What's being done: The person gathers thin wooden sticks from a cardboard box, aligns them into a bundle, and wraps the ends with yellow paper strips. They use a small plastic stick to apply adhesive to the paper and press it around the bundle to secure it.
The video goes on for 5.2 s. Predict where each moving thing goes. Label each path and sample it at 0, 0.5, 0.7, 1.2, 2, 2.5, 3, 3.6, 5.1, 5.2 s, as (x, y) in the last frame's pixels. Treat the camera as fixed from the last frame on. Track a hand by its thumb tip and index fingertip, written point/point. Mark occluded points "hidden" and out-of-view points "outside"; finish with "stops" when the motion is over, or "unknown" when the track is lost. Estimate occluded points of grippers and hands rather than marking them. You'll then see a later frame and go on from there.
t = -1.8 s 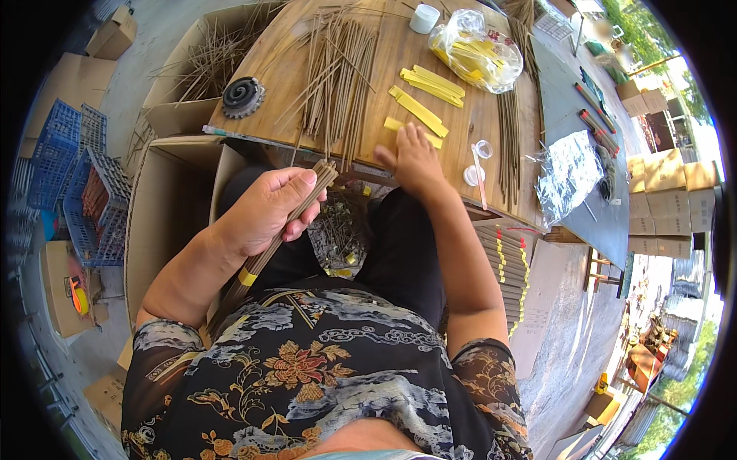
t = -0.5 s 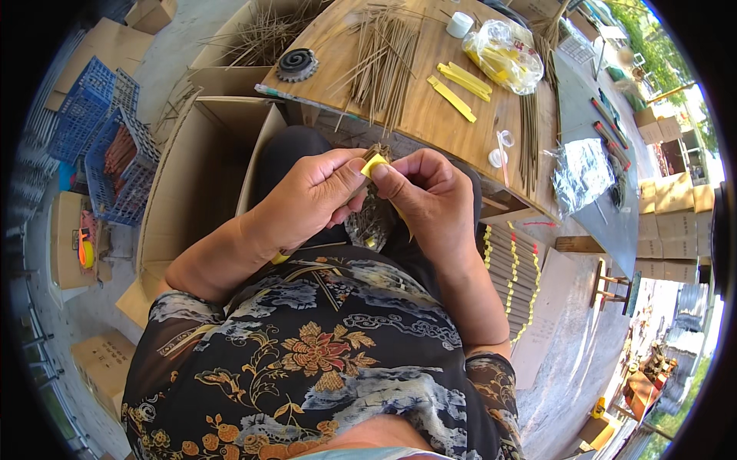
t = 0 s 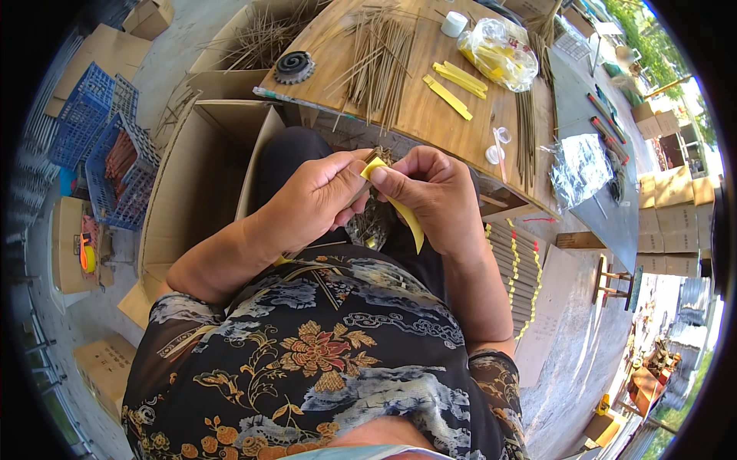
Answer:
bundle of thin brown sticks with yellow band: (379, 155) (357, 201) (358, 201) (360, 203) (400, 174) (419, 207) (395, 247) (374, 250) (419, 168) (423, 168)
yellow paper strip: (391, 198) (400, 207) (405, 216) (410, 215) (381, 151) (400, 187) (406, 204) (420, 244) (418, 193) (423, 190)
left hand: (362, 165)/(383, 164) (358, 162)/(384, 167) (366, 164)/(384, 181) (371, 159)/(378, 195) (388, 190)/(396, 164) (406, 210)/(410, 162) (417, 220)/(405, 174) (402, 215)/(415, 189) (408, 177)/(402, 122) (410, 179)/(405, 130)
right hand: (378, 173)/(389, 183) (376, 174)/(393, 185) (380, 178)/(396, 187) (381, 185)/(403, 187) (401, 194)/(393, 206) (412, 228)/(402, 212) (421, 237)/(412, 222) (424, 244)/(412, 228) (419, 239)/(442, 182) (402, 213)/(426, 185)

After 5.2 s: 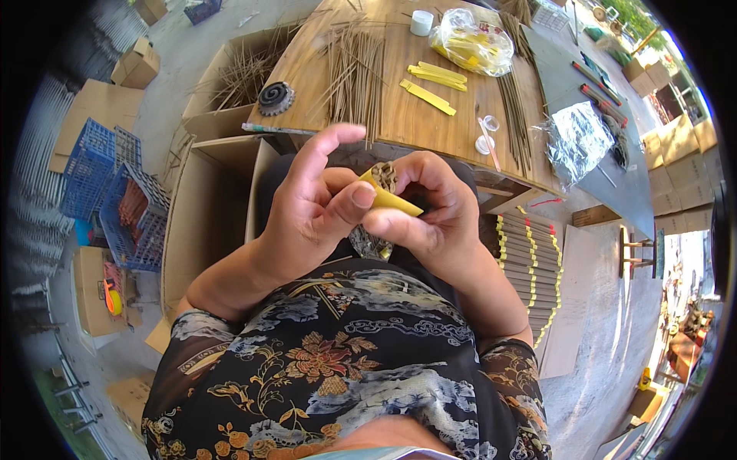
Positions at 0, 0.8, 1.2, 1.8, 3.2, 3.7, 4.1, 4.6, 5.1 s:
bundle of thin brown sticks with yellow band: (383, 176) (400, 211) (415, 233) (438, 207) (420, 151) (417, 148) (399, 144) (392, 145) (373, 169)
yellow paper strip: (386, 198) (391, 228) (400, 247) (428, 217) (434, 124) (431, 117) (410, 95) (405, 89) (372, 93)
small translucent plastic glue stick: (489, 144) (489, 144) (489, 144) (489, 144) (498, 148) (496, 147) (505, 157) (505, 138) (418, 121)
left hand: (367, 190)/(364, 143) (367, 211)/(392, 202) (381, 214)/(413, 222) (433, 218)/(448, 205) (429, 118)/(435, 118) (425, 111)/(433, 109) (387, 89)/(411, 91) (382, 84)/(403, 82) (343, 79)/(391, 90)
right hand: (369, 223)/(395, 191) (392, 254)/(421, 228) (408, 275)/(427, 201) (428, 251)/(440, 178) (510, 163)/(505, 160) (510, 157)/(509, 161) (515, 173)/(511, 173) (511, 161)/(511, 152) (448, 160)/(445, 137)

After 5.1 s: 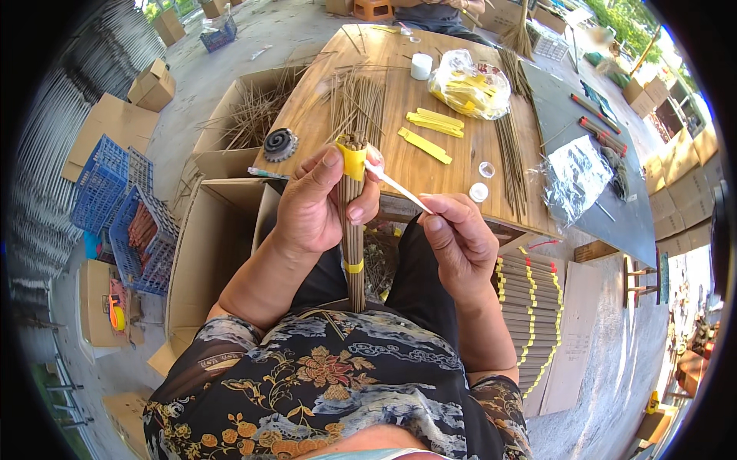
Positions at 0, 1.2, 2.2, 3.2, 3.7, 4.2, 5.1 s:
bundle of thin brown sticks with yellow band: (354, 236) (337, 245) (375, 212) (368, 260) (356, 264) (349, 259) (348, 245)
yellow paper strip: (354, 163) (341, 174) (388, 166) (396, 217) (377, 228) (368, 220) (363, 191)
small translucent plastic glue stick: (398, 187) (369, 201) (480, 184) (475, 194) stops
left hand: (327, 150)/(372, 159) (314, 172)/(350, 161) (370, 159)/(394, 156) (375, 215)/(414, 206) (343, 208)/(415, 209) (344, 193)/(392, 210) (333, 168)/(405, 177)
right hand: (429, 223)/(425, 200) (402, 232)/(402, 206) (486, 202)/(489, 196) (389, 235)/(386, 188) (384, 243)/(373, 191) (385, 226)/(367, 184) (384, 202)/(374, 153)

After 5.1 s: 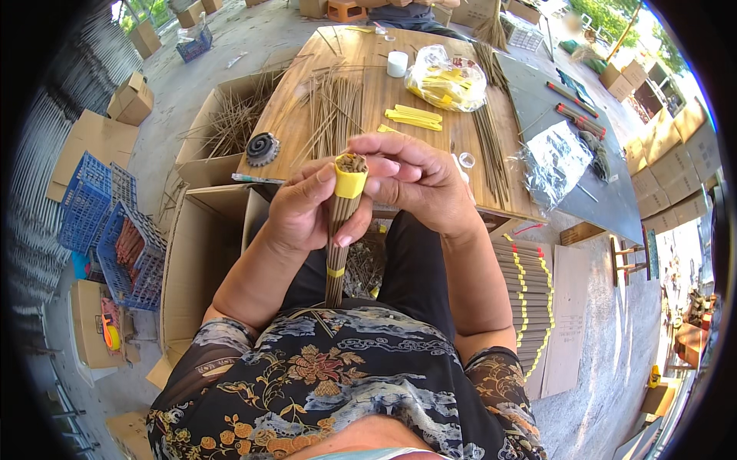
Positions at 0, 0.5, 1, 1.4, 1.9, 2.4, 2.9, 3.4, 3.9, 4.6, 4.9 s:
bundle of thin brown sticks with yellow band: (339, 236) (303, 163) (302, 163) (372, 172) (383, 148) (381, 157) (252, 148) (290, 285) (306, 290) stops
yellow paper strip: (350, 183) (194, 102) (222, 132) (267, 129) (273, 109) (267, 103) (228, 17) (355, 229) (361, 237) (354, 218) (357, 217)
left hand: (320, 161)/(389, 167) (188, 105)/(205, 94) (226, 129)/(227, 127) (264, 129)/(278, 122) (267, 120)/(285, 109) (259, 120)/(286, 107) (204, 31)/(244, 21) (339, 213)/(353, 230) (350, 220)/(363, 242) (353, 217)/(370, 232) (350, 218)/(369, 195)
right hand: (370, 193)/(358, 146) (430, 173)/(415, 163) (385, 216)/(381, 177) (367, 195)/(390, 133) (467, 158)/(442, 145) (467, 187)/(447, 163) (389, 191)/(398, 154) (372, 240)/(348, 198) (367, 235)/(356, 206) (369, 237)/(360, 190) (365, 249)/(372, 182)

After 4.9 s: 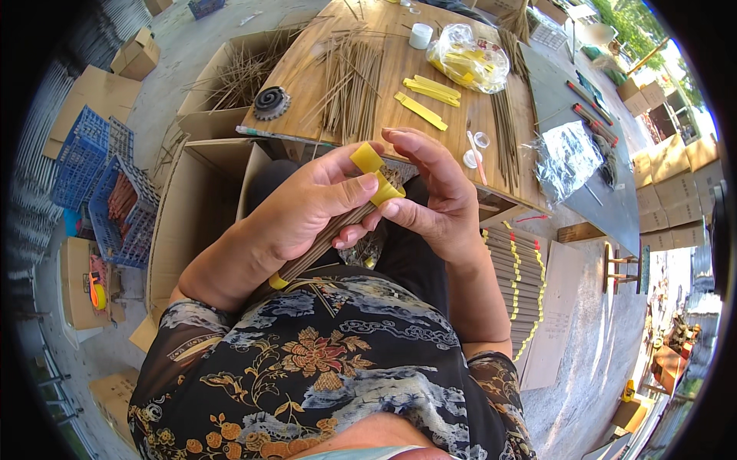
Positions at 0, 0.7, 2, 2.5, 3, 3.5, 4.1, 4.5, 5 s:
bundle of thin brown sticks with yellow band: (316, 250) (317, 251) (355, 235) (342, 248) (343, 254) (340, 259) (346, 260) (324, 238) (327, 238)
yellow paper strip: (378, 176) (379, 193) (364, 160) (380, 186) (379, 194) (398, 223) (407, 249) (383, 200) (376, 190)
left hand: (373, 175)/(390, 155) (368, 173)/(379, 197) (379, 176)/(375, 186) (380, 185)/(382, 199) (388, 197)/(398, 222) (382, 206)/(400, 223) (391, 208)/(406, 230) (360, 177)/(374, 187) (359, 172)/(364, 173)
right hand: (383, 211)/(399, 140) (389, 204)/(385, 170) (397, 202)/(392, 189) (396, 210)/(391, 187) (410, 229)/(401, 202) (407, 217)/(398, 209) (420, 237)/(402, 231) (434, 197)/(412, 174) (382, 203)/(383, 205)

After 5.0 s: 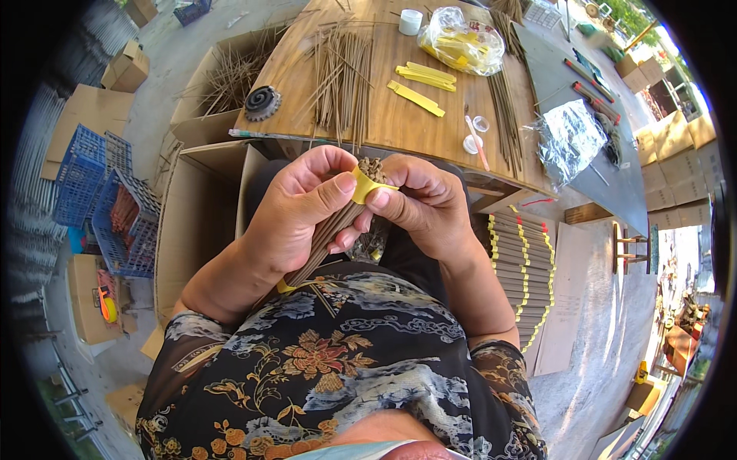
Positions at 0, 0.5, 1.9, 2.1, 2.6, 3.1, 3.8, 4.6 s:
bundle of thin brown sticks with yellow band: (320, 242) (328, 236) (368, 189) (384, 176) (375, 165) (339, 180) (331, 179) (346, 171)
yellow paper strip: (367, 187) (366, 195) (400, 135) (410, 119) (401, 93) (355, 91) (346, 91) (367, 101)
small translucent plastic glue stick: (477, 143) (477, 143) (482, 127) (471, 132) (474, 124) (422, 123) (438, 113) (453, 68)
left hand: (348, 171)/(355, 171) (341, 175)/(354, 175) (389, 123)/(404, 140) (401, 107)/(415, 124) (380, 83)/(403, 97) (324, 73)/(379, 79) (316, 78)/(367, 85) (342, 98)/(355, 73)
right hand: (374, 201)/(376, 203) (374, 208)/(388, 207) (491, 131)/(491, 131) (475, 151)/(486, 161) (488, 162)/(480, 151) (447, 167)/(437, 152) (448, 161)/(441, 146) (445, 129)/(423, 111)

